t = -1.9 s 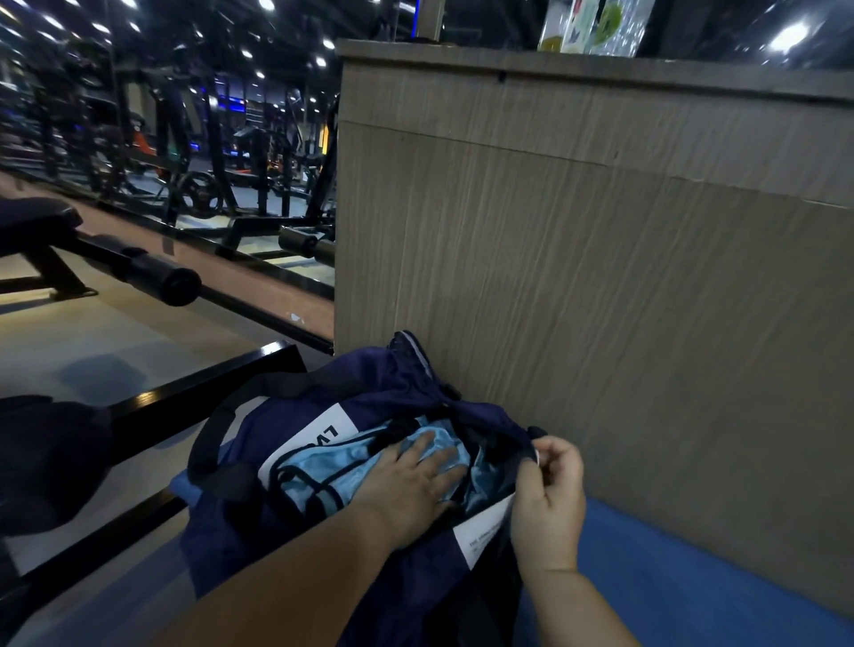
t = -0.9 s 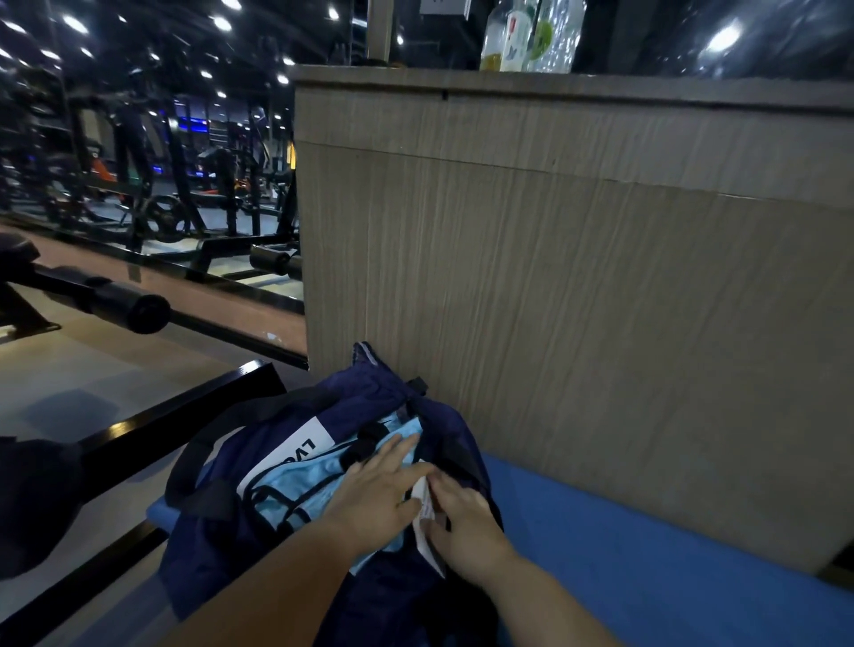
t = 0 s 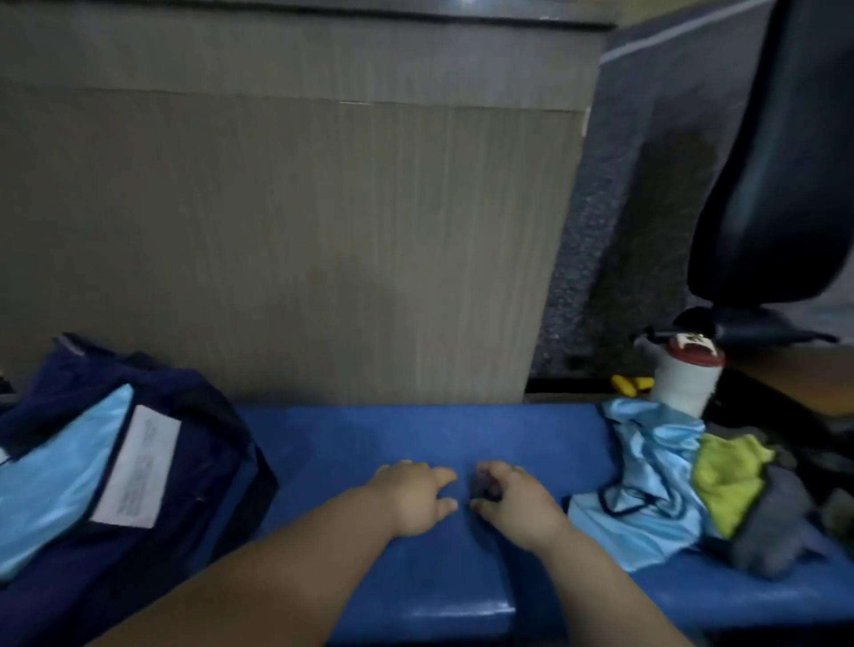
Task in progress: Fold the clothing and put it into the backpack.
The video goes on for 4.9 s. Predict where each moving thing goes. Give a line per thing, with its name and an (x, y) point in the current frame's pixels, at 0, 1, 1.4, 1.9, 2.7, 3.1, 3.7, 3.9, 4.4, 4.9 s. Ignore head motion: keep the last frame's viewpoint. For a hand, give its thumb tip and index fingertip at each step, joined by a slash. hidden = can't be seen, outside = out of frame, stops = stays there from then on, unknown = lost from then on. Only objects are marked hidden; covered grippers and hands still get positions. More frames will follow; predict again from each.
light blue sports vest with black trim: (647, 483) (620, 478) (559, 474) (459, 473) (435, 482) (431, 489) (426, 494) (423, 491) (423, 492) (435, 507)
left hand: (456, 499)/(454, 473) (518, 443)/(536, 472) (478, 446)/(497, 459) (412, 418)/(403, 431) (467, 457)/(459, 442) (348, 393)/(349, 411) (421, 516)/(414, 464) (383, 494)/(393, 465) (364, 503)/(404, 493) (386, 483)/(390, 480)
right hand: (472, 505)/(476, 471) (543, 465)/(536, 444) (489, 452)/(488, 422) (505, 425)/(493, 424) (454, 463)/(437, 441) (514, 465)/(536, 438) (499, 481)/(505, 474) (524, 455)/(529, 461) (523, 447)/(532, 437) (531, 503)/(530, 454)

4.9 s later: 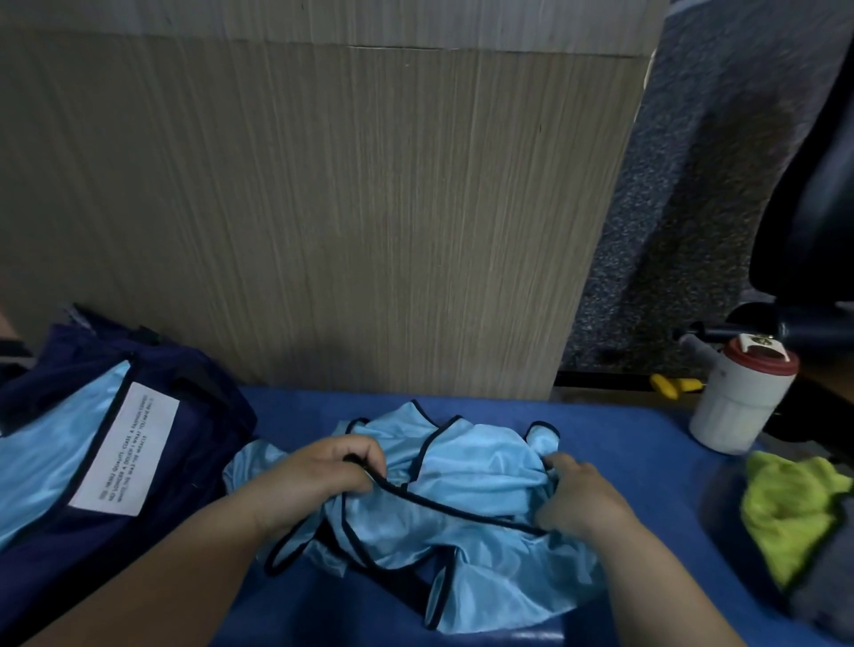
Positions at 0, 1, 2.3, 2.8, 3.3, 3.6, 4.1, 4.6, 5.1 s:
light blue sports vest with black trim: (434, 514) (457, 504) (437, 524) (430, 526) (433, 538) (441, 530) (451, 525) (455, 535) (455, 533)
left hand: (373, 491)/(378, 487) (325, 454)/(324, 455) (378, 493)/(405, 440) (398, 537)/(405, 433) (480, 490)/(472, 490) (464, 454)/(466, 456) (459, 426)/(455, 443) (440, 431)/(443, 403) (440, 428)/(447, 398)
right hand: (544, 514)/(546, 457) (644, 414)/(668, 423) (501, 441)/(509, 481) (489, 516)/(513, 500) (467, 452)/(491, 456) (481, 464)/(484, 442) (526, 409)/(524, 400) (471, 452)/(495, 452) (458, 461)/(475, 454)

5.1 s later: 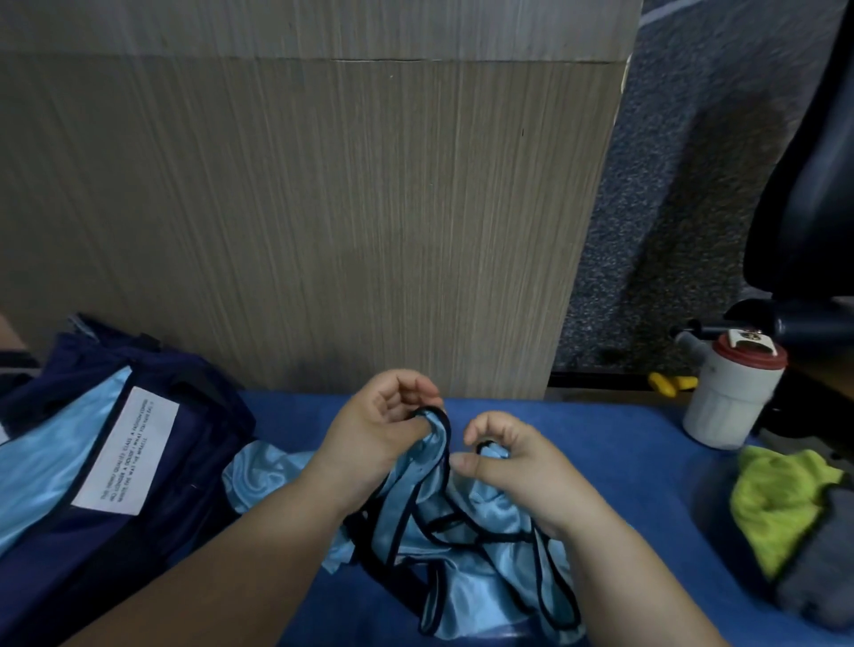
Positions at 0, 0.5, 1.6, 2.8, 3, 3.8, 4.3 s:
light blue sports vest with black trim: (440, 527) (442, 511) (373, 505) (94, 293) (120, 295) (78, 328) (176, 305)
left hand: (427, 426)/(433, 396) (410, 399)/(411, 389) (342, 324)/(316, 349) unknown
right hand: (443, 457)/(460, 450) (479, 416)/(489, 426) (400, 342)/(405, 340) outside outside outside outside

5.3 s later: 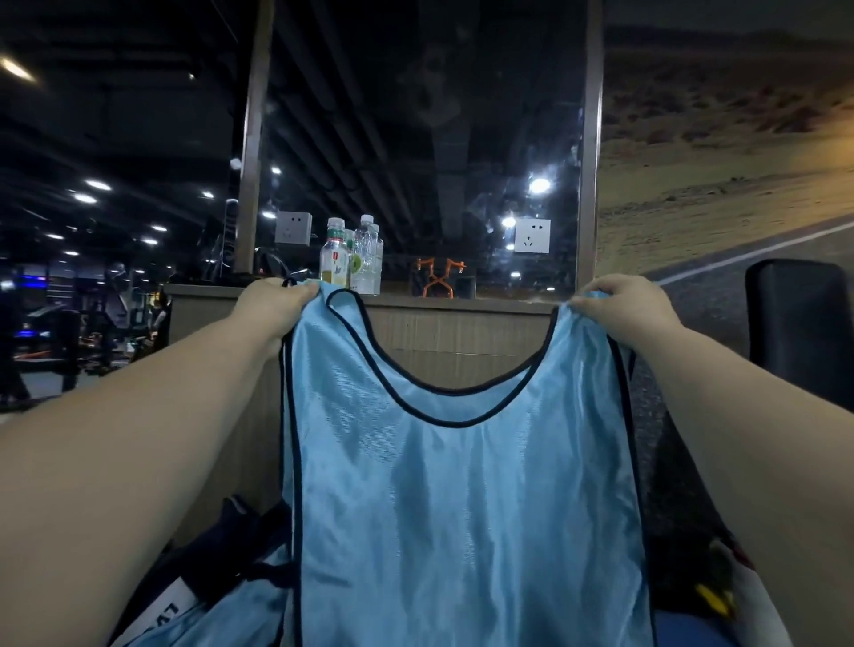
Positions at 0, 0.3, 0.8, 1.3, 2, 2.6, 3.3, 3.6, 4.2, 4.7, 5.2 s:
light blue sports vest with black trim: (460, 500) (445, 514) (426, 494) (430, 492) (420, 496) (437, 509) (455, 538) (463, 540) (439, 545) (425, 548) (462, 546)
left hand: (325, 276)/(293, 282) (351, 281)/(337, 303) (432, 296)/(438, 306) (432, 326)/(443, 313) (434, 349)/(441, 322) (408, 432)/(425, 422) (441, 425)/(444, 412) (434, 429)/(445, 422) (419, 428)/(426, 410) (472, 439)/(437, 394) (435, 445)/(437, 411)
right hand: (571, 294)/(575, 295) (526, 296)/(524, 298) (428, 310)/(432, 284) (437, 294)/(431, 290) (424, 304)/(437, 304) (481, 270)/(476, 276) (438, 396)/(450, 388) (453, 381)/(436, 390) (444, 440)/(445, 403) (429, 422)/(461, 406) (426, 410)/(486, 390)

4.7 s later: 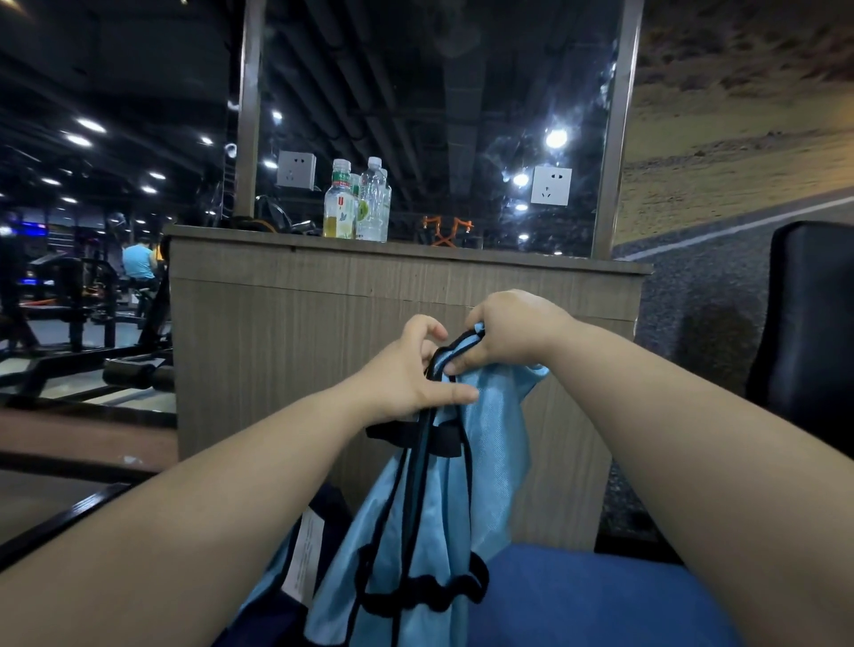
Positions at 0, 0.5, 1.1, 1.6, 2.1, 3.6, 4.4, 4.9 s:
light blue sports vest with black trim: (434, 494) (471, 493) (465, 499) (462, 492) (456, 494) (445, 495) (444, 572) (465, 629)
left hand: (486, 387)/(449, 342) (446, 394)/(449, 359) (453, 389)/(459, 381) (431, 426)/(442, 394) (444, 437)/(454, 400) (388, 477)/(402, 465) (325, 520)/(337, 534) (426, 547)/(434, 532)
right hand: (441, 369)/(475, 355) (438, 357)/(503, 339) (455, 379)/(423, 338) (438, 414)/(448, 393) (441, 390)/(482, 363) (470, 374)/(519, 368) (519, 495)/(564, 487) (573, 565)/(608, 555)

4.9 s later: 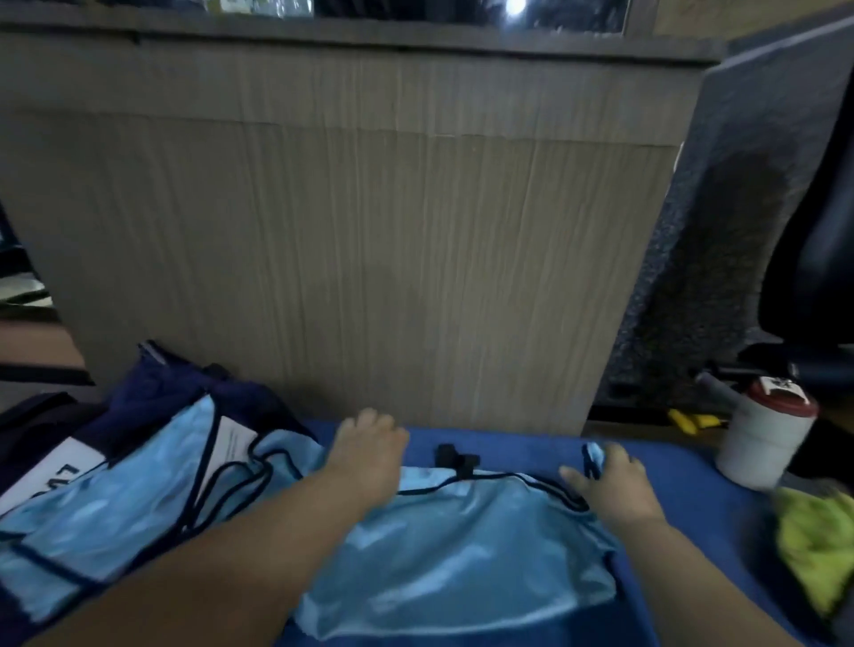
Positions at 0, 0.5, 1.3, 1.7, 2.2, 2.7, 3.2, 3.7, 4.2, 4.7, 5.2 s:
light blue sports vest with black trim: (434, 540) (418, 541) (452, 547) (448, 544) (421, 540) (416, 541) (415, 557) (418, 557) (419, 551) (419, 544) (444, 539)
left hand: (385, 459)/(396, 440) (506, 527)/(502, 490) (548, 570)/(527, 496) (487, 463)/(500, 479) (453, 484)/(440, 449) (506, 527)/(511, 510) (521, 549)/(517, 494) (531, 580)/(508, 490) (533, 574)/(509, 489) (528, 545)/(497, 479) (508, 508)/(500, 497)
right hand: (561, 465)/(601, 450) (616, 500)/(617, 495) (663, 477)/(666, 483) (550, 456)/(553, 435) (541, 542)/(548, 514) (572, 624)/(549, 591) (529, 503)/(542, 467) (541, 506)/(570, 475) (540, 547)/(539, 540) (572, 582)/(540, 503) (571, 505)/(558, 488)

